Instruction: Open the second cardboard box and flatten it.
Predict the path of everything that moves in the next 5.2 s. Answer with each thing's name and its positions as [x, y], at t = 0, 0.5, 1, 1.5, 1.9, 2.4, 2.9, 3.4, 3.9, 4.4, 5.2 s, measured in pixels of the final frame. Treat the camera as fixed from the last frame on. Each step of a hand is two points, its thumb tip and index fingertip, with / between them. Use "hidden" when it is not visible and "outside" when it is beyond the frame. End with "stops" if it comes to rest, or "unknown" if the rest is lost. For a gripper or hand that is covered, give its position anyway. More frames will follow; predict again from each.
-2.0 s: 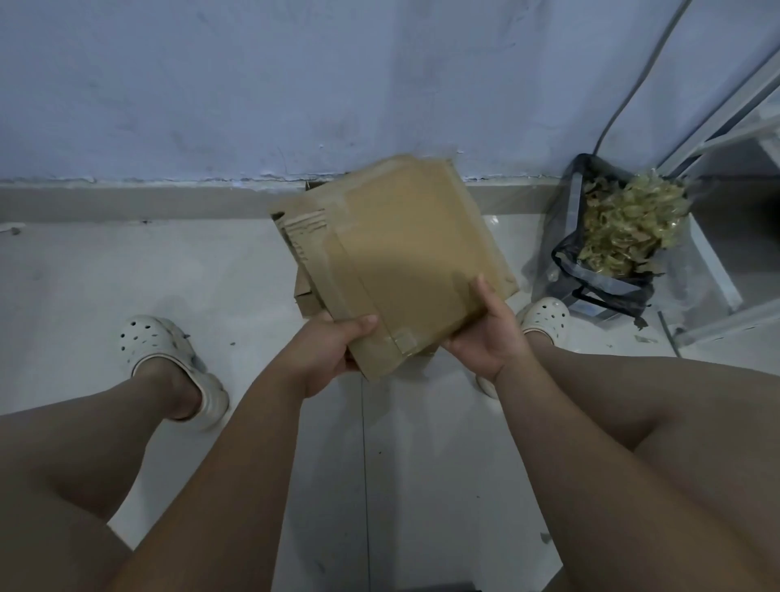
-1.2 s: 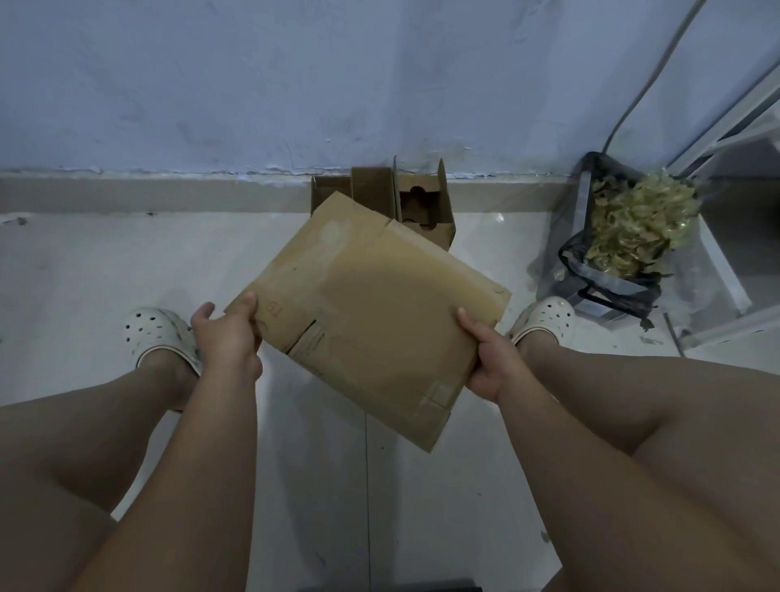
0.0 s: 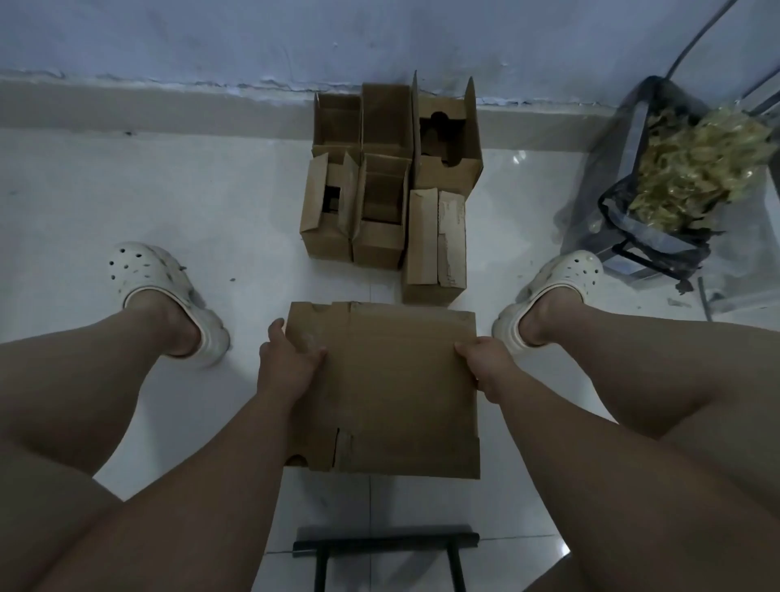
flattened brown cardboard box: [383, 388] [385, 344] [376, 344] [374, 348] [363, 325] [379, 295] stops
small taped cardboard box: [435, 244] [435, 244] [435, 240] [447, 244] [452, 272] [456, 289] [412, 321] [388, 340] [395, 337] [402, 343] [414, 342]
left hand: [325, 344]/[279, 319] [352, 352]/[332, 306] [352, 405]/[360, 360] [351, 388]/[333, 365] [343, 372]/[319, 354] [353, 264]/[347, 270] [359, 312]/[357, 308] [337, 354]/[328, 340] [339, 337]/[343, 339] [343, 353]/[347, 355] [350, 335]/[351, 338]
right hand: [456, 342]/[455, 348] [457, 327]/[479, 317] [409, 264]/[430, 256] [426, 272]/[475, 246] [478, 273]/[478, 286] [502, 305]/[469, 328] [478, 304]/[453, 339] [428, 349]/[443, 319] [410, 367]/[384, 324] [392, 374]/[367, 330] [400, 382]/[376, 331]

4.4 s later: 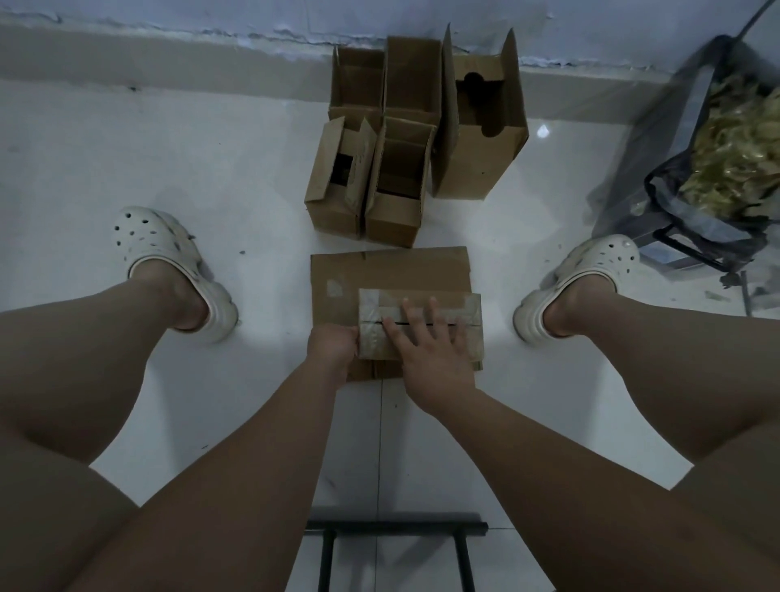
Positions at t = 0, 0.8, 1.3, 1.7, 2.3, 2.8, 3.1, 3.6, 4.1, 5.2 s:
small taped cardboard box: [420, 326] [432, 326] [433, 328] [438, 331] [429, 355] [426, 356] [426, 358] [426, 363] [420, 354] [418, 356]
left hand: [357, 334]/[362, 336] [365, 316]/[367, 319] [373, 309]/[375, 308] [385, 311]/[381, 313] [388, 300]/[387, 325] [394, 296]/[373, 323] [393, 309]/[374, 327] [393, 324]/[389, 336] [369, 308]/[369, 321] [366, 299]/[365, 310]
right hand: [408, 359]/[384, 311] [416, 367]/[393, 313] [417, 367]/[392, 317] [407, 362]/[424, 285] [400, 381]/[413, 311] [402, 380]/[412, 310] [399, 380]/[410, 312] [396, 383]/[405, 317] [398, 373]/[410, 312] [398, 374]/[407, 312]

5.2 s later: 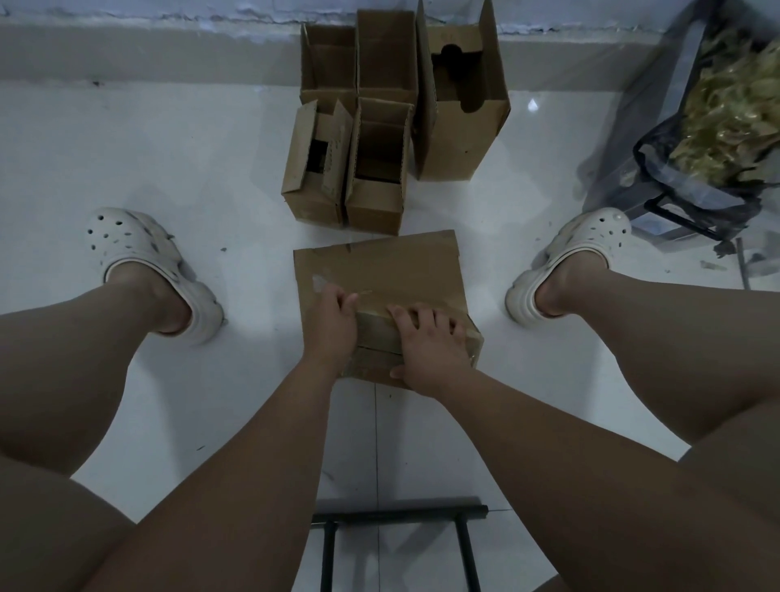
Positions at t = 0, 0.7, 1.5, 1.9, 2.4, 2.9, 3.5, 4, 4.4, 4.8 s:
small taped cardboard box: [408, 345] [408, 345] [416, 331] [420, 307] [430, 302] [434, 302] [431, 297] stops
left hand: [350, 291]/[349, 302] [362, 296]/[364, 304] [369, 268]/[336, 239] [352, 306]/[364, 296] [369, 287]/[378, 273] [378, 286]/[384, 279] [382, 282]/[383, 253] [375, 269]/[386, 257] [373, 273]/[377, 275] [374, 273]/[378, 280]
right hand: [388, 365]/[394, 301] [385, 369]/[391, 306] [384, 365]/[398, 279] [394, 345]/[421, 260] [407, 331]/[437, 251] [411, 335]/[444, 255] [415, 320]/[438, 243] [423, 319]/[442, 239] [417, 323]/[435, 244] [416, 327]/[432, 249]

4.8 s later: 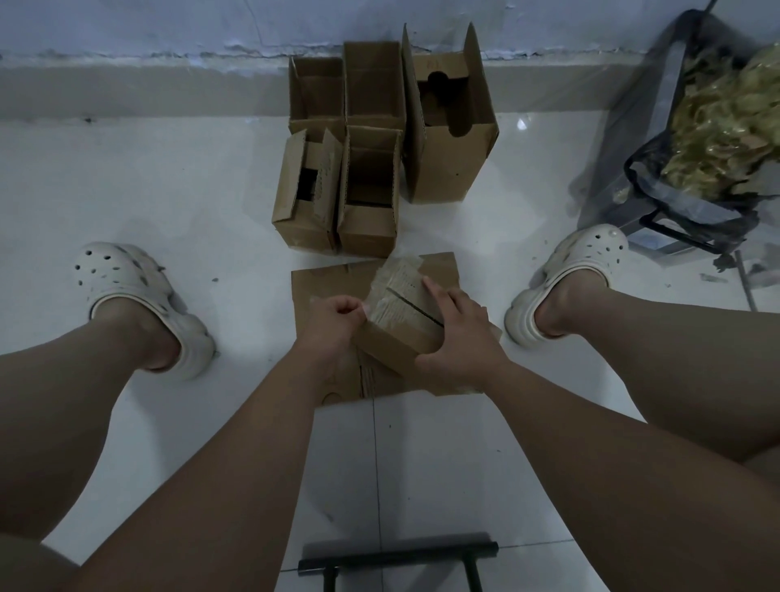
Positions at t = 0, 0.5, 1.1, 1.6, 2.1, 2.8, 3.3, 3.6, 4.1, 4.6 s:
small taped cardboard box: [424, 326] [429, 316] [426, 321] [423, 323] [422, 325] [422, 326] [422, 320] [415, 322] [410, 327] [406, 335]
left hand: [367, 301]/[372, 308] [340, 288]/[342, 296] [381, 300]/[379, 276] [377, 303]/[370, 292] [381, 304]/[367, 315] [358, 310]/[362, 321] [347, 289]/[354, 289] [347, 304]/[326, 290] [349, 326]/[340, 322] [344, 353]/[342, 350]
right hand: [413, 355]/[426, 273] [423, 335]/[443, 257] [412, 340]/[427, 265] [407, 342]/[420, 269] [409, 348]/[421, 273] [412, 350]/[419, 274] [408, 338]/[429, 262] [389, 348]/[414, 274] [383, 360]/[405, 282] [383, 376]/[397, 289]

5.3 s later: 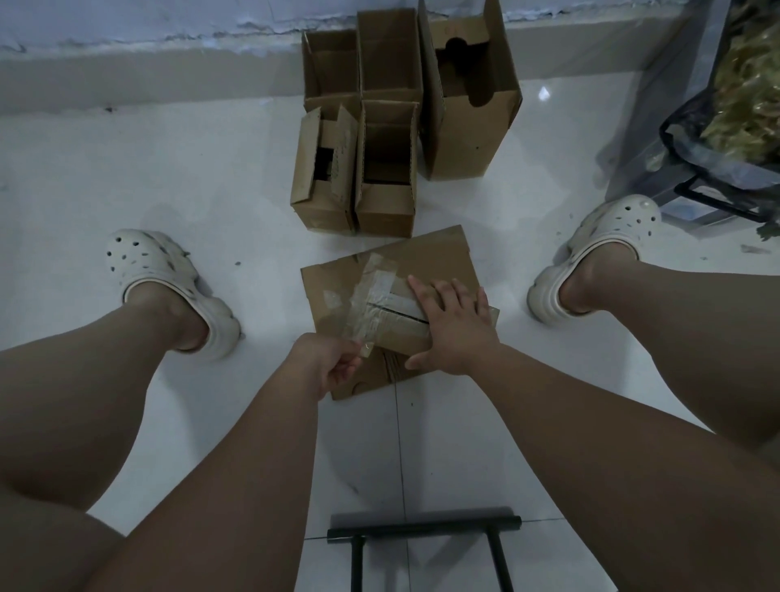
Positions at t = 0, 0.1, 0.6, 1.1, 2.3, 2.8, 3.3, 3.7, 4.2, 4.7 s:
small taped cardboard box: [424, 317] [425, 318] [419, 316] [413, 300] [404, 303] stops
left hand: [363, 345]/[358, 350] [361, 351]/[352, 360] [329, 290]/[336, 287] [391, 294]/[406, 294] [409, 312]/[404, 281] [420, 322]/[396, 277] stops
right hand: [402, 359]/[414, 270] [402, 360]/[415, 270] [406, 347]/[404, 264] [475, 278]/[498, 277] [451, 297]/[472, 316] [449, 300]/[457, 313] [449, 301]/[450, 308] [462, 306]/[449, 316] [467, 301]/[460, 303] [465, 289]/[457, 296]

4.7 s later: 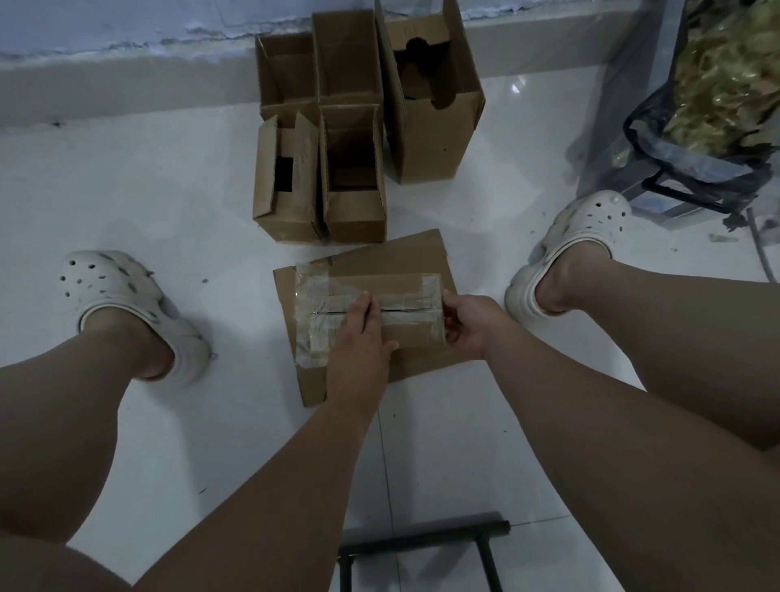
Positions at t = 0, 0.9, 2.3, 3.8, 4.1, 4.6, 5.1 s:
small taped cardboard box: [375, 314] [374, 313] [375, 311] [372, 309] [370, 310] [363, 307] [361, 300]
right hand: [438, 295]/[431, 303] [436, 277]/[444, 295] [436, 331]/[443, 335] [445, 350]/[433, 332] [433, 350]/[439, 342] [422, 356]/[441, 358] [431, 341]/[434, 339]

